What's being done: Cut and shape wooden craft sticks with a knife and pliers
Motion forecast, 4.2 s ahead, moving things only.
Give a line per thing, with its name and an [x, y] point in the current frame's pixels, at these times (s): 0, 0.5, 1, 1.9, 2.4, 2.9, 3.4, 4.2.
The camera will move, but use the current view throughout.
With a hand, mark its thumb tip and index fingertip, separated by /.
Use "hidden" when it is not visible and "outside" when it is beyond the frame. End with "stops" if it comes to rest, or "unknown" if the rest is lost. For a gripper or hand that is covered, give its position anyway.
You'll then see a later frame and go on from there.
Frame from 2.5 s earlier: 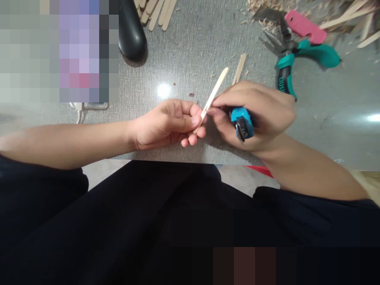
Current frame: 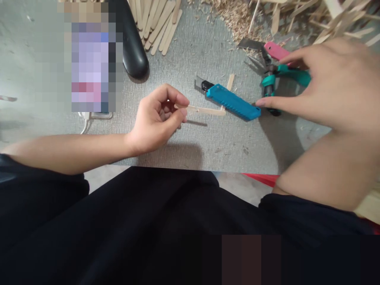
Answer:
notched wooden craft stick: [201, 110] [200, 99] [194, 100] [192, 102] [196, 102] [209, 94] [209, 100] [212, 106]
teal-handled needle-nose pliers: [275, 74] [286, 71] [233, 99] [231, 103] [228, 105] [225, 107] [224, 108] [217, 116]
left hand: [193, 111]/[181, 107] [191, 101]/[179, 100] [187, 103]/[178, 102] [187, 107]/[176, 103] [186, 107]/[170, 105] [199, 105]/[175, 107] [197, 106]/[176, 105] [198, 105]/[178, 105]
right hand: [246, 109]/[274, 61] [266, 81]/[272, 57] [225, 114]/[225, 85] [225, 115]/[220, 93] unknown

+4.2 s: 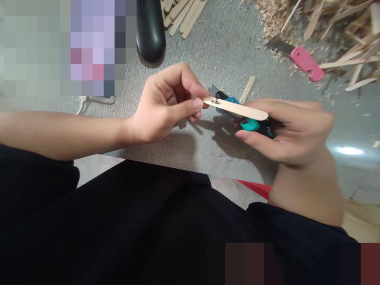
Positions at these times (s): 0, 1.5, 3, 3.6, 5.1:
notched wooden craft stick: [234, 108] [233, 74] [230, 82] [226, 75] [219, 70]
teal-handled needle-nose pliers: [249, 123] [248, 112] [250, 115] [245, 116] [252, 111]
left hand: [216, 104]/[195, 101] [230, 93]/[192, 97] [217, 99]/[198, 99] [225, 95]/[196, 100] [218, 100]/[195, 123]
right hand: [227, 135]/[228, 117] [234, 118]/[237, 99] [238, 121]/[235, 100] [232, 123]/[228, 100] [234, 119]/[241, 89]

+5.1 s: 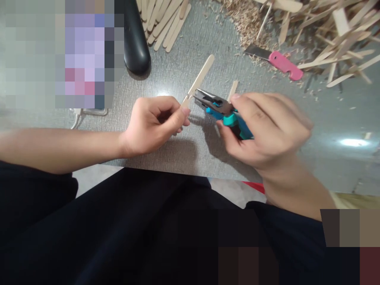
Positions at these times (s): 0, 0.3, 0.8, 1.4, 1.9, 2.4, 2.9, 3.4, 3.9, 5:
notched wooden craft stick: [198, 81] [196, 84] [190, 88] [197, 85] [199, 86] [204, 87] [205, 86] [203, 86] [210, 105] [212, 130]
slotted wooden craft stick: [233, 91] [233, 91] [233, 91] [233, 91] [233, 91] [234, 94] [232, 93] [241, 111] [224, 144] [198, 143]
teal-handled needle-nose pliers: [230, 116] [228, 117] [224, 117] [288, 78] [268, 91] [272, 95] stops
left hand: [199, 107]/[183, 128] [186, 112]/[176, 131] [184, 114]/[172, 132] [186, 110]/[175, 132] [193, 110]/[186, 127] [195, 111]/[190, 124] [205, 109]/[191, 124] [200, 106]/[188, 124] [193, 126]/[184, 134] [188, 143]/[180, 146]
right hand: [221, 122]/[221, 96] [219, 124]/[220, 96] [216, 125]/[214, 104] [251, 95]/[265, 69] [246, 102]/[260, 85] [232, 90]/[222, 95] [237, 80]/[231, 83] [223, 119]/[227, 130] [204, 143]/[225, 156] [197, 145]/[211, 150]

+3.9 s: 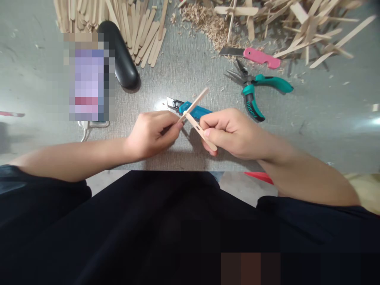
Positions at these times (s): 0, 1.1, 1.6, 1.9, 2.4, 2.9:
notched wooden craft stick: [194, 105] [193, 126] [194, 124] [195, 124] [191, 125] [191, 122]
slotted wooden craft stick: [201, 132] [180, 135] [178, 135] [176, 135] [174, 134] [175, 132]
left hand: [182, 124]/[177, 133] [179, 139]/[174, 144] [178, 139]/[172, 143] [178, 139]/[170, 143] [178, 136]/[168, 144] [179, 136]/[169, 142]
right hand: [194, 137]/[213, 147] [187, 140]/[200, 143] unknown

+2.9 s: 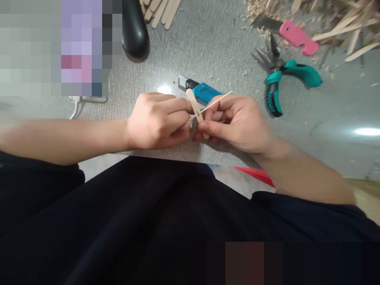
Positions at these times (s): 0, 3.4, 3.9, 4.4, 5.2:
notched wooden craft stick: [211, 105] [221, 55] stops
slotted wooden craft stick: [198, 113] [218, 51] stops
blue utility knife: [208, 94] [208, 94] [188, 84] [200, 97] [267, 93]
right hand: [188, 132]/[206, 124] [31, 110]/[48, 84] [186, 104]/[187, 95] [200, 102]/[204, 97] [257, 75]/[280, 40]

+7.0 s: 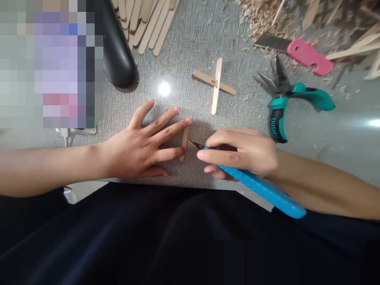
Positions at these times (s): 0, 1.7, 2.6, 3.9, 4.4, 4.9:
blue utility knife: [252, 180] hidden [260, 157] [265, 156] [269, 157] [274, 157]
left hand: [162, 166]/[179, 149] [167, 172]/[186, 151] [167, 174]/[193, 150] [162, 170]/[193, 152] stops

